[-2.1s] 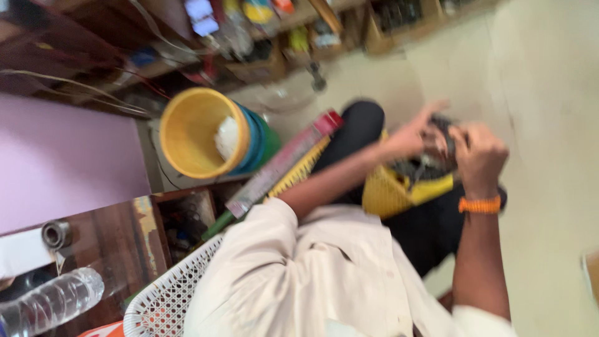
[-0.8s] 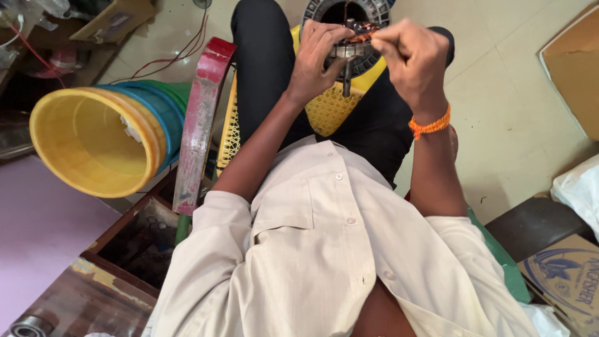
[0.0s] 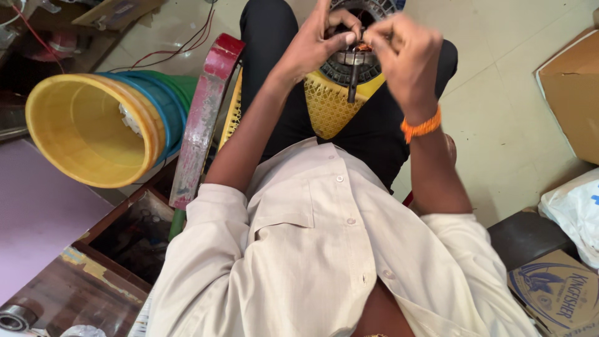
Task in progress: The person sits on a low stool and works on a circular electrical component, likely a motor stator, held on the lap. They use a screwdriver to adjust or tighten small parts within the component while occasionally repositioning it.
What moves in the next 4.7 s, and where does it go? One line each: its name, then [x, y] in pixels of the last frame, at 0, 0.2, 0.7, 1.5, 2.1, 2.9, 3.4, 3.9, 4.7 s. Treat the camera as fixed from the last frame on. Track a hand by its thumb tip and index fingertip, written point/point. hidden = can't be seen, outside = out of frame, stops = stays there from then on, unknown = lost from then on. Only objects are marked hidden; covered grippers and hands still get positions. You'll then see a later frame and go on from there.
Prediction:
thin copper winding wire: [360, 39] [354, 58] [369, 87] [359, 17] [352, 57] [386, 69] [367, 8] [356, 56] [385, 71]
left hand: [355, 37]/outside [353, 37]/[356, 21] [365, 67]/[369, 34] [359, 66]/[358, 39] [354, 39]/[353, 8] [356, 63]/[358, 38] [361, 49]/[341, 2] [356, 37]/outside [354, 64]/[357, 42]
right hand: [371, 32]/[377, 35] [354, 70]/[359, 68] [378, 88]/[379, 89] [371, 16]/[377, 14] [354, 66]/[363, 64] [394, 66]/[397, 69] [375, 3]/[379, 3] [355, 65]/[368, 65] [392, 70]/[397, 74]

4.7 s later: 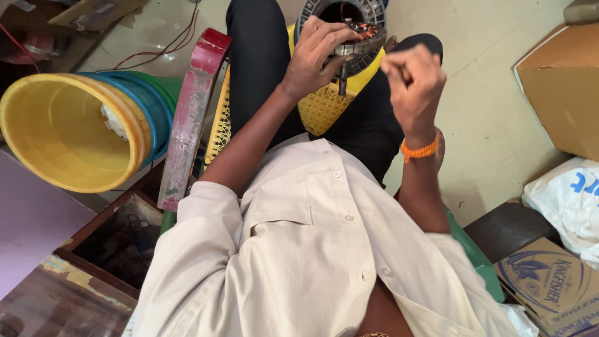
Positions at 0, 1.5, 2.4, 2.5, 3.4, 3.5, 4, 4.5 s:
thin copper winding wire: [379, 61] [349, 80] [357, 9] [359, 14] [347, 77] [361, 76] [370, 24] [365, 8]
left hand: [347, 56]/[349, 32] [357, 65]/[362, 15] [361, 32]/outside [366, 28]/outside [356, 61]/[356, 15] [355, 55]/[356, 21] [352, 51]/[356, 23] [370, 22]/[371, 11]
right hand: [386, 60]/[391, 64] [348, 84]/[351, 85] [366, 5]/[371, 2] [366, 8]/[371, 4] [351, 81]/[356, 81] [367, 80]/[368, 80] [379, 21]/[384, 24] [370, 1]/[377, 3]

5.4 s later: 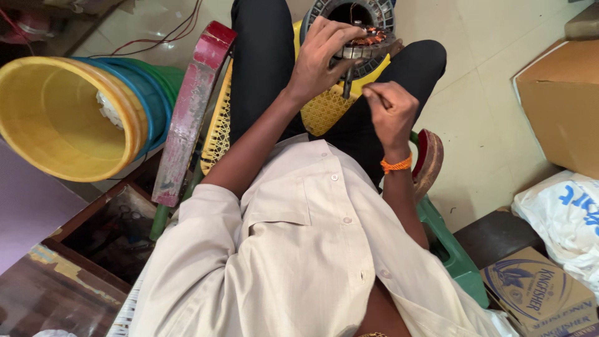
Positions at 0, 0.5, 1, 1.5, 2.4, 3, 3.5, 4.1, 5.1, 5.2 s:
thin copper winding wire: [361, 85] [376, 35] [367, 7] [350, 60] [359, 83] [374, 33] [377, 11] [377, 59] [381, 90] [394, 68]
left hand: [361, 62]/[363, 31] [356, 57]/[358, 31] [373, 27]/[375, 12] [355, 34]/[361, 30] [360, 78]/[365, 33] [361, 61]/[364, 34] [363, 40]/outside [355, 36]/[354, 32] [358, 58]/[360, 33] [354, 59]/[356, 34]
right hand: [368, 90]/[369, 88] [385, 32]/[389, 34] [375, 4]/[377, 3] [349, 68]/[357, 67] [363, 87]/[364, 85] [382, 31]/[387, 33] outside/[402, 20] [389, 65]/[394, 56] [389, 91]/[390, 90] [403, 64]/[405, 69]

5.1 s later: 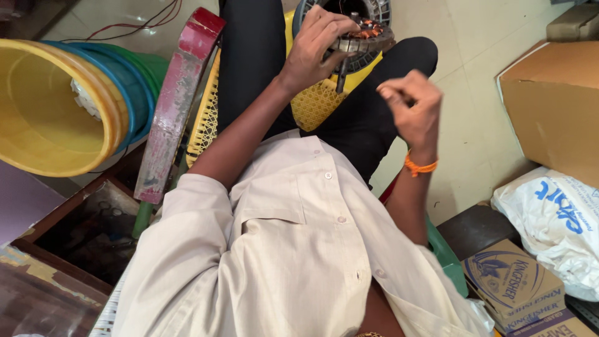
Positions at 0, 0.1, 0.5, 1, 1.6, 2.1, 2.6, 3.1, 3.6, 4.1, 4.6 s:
thin copper winding wire: [375, 86] [390, 64] [380, 5] [364, 8] [343, 57] [360, 82] [375, 18] [372, 8] [350, 55] [351, 87] [366, 33]
left hand: [352, 51]/[355, 25] [347, 53]/[352, 27] [354, 55]/[358, 25] [363, 23]/[359, 23] [354, 25]/[354, 20] [357, 53]/[365, 22] [354, 53]/[363, 27] [370, 15]/[367, 8] [355, 29]/[354, 25] [351, 54]/[366, 24] [349, 53]/[352, 30]
right hand: [383, 87]/[384, 86] [399, 60]/[400, 65] outside/[409, 15] outside/[386, 1] [340, 69]/[344, 66] [366, 83]/[368, 81] [385, 17]/[388, 15] outside/[388, 4] [348, 62]/[356, 61] [355, 90]/[358, 87] [371, 32]/[376, 30]

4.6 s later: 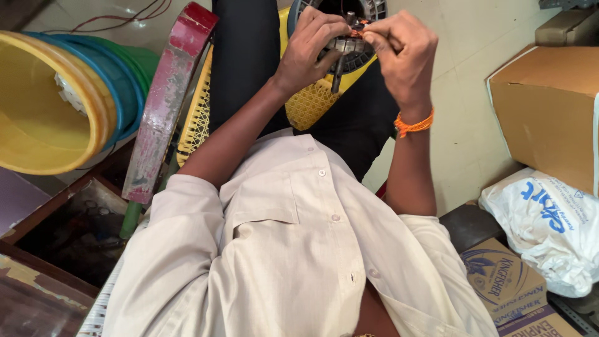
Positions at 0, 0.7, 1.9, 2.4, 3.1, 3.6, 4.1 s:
thin copper winding wire: [361, 32] [367, 4] [360, 80] [366, 47] [359, 12] [355, 38] [365, 40]
left hand: [344, 51]/[347, 28] [342, 51]/[341, 20] [348, 50]/[357, 20] [345, 51]/[351, 27] [341, 40]/[343, 22] [352, 23]/[347, 19] [353, 24]/[353, 17]
right hand: [366, 31]/[372, 29] outside/[398, 14] [366, 83]/[366, 82] [369, 45]/[378, 45] [367, 11]/[381, 14] [366, 39]/[377, 41] [377, 52]/[375, 38]

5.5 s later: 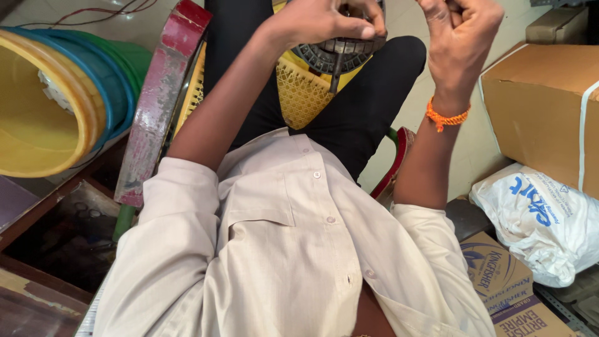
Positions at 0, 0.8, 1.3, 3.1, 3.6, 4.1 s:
motor stator with copper coils and shaft: [347, 39] [347, 40] [349, 40] [338, 15] stops
thin copper winding wire: [410, 7] [345, 50] [333, 76] hidden hidden hidden
left hand: [371, 32]/[371, 20] [347, 23]/[351, 19] [346, 37]/[353, 14] unknown
right hand: outside/[438, 18] [354, 60]/[353, 58] [339, 85]/[335, 78] [402, 51]/[400, 54] [392, 47]/[390, 52] [405, 39]/[402, 44]

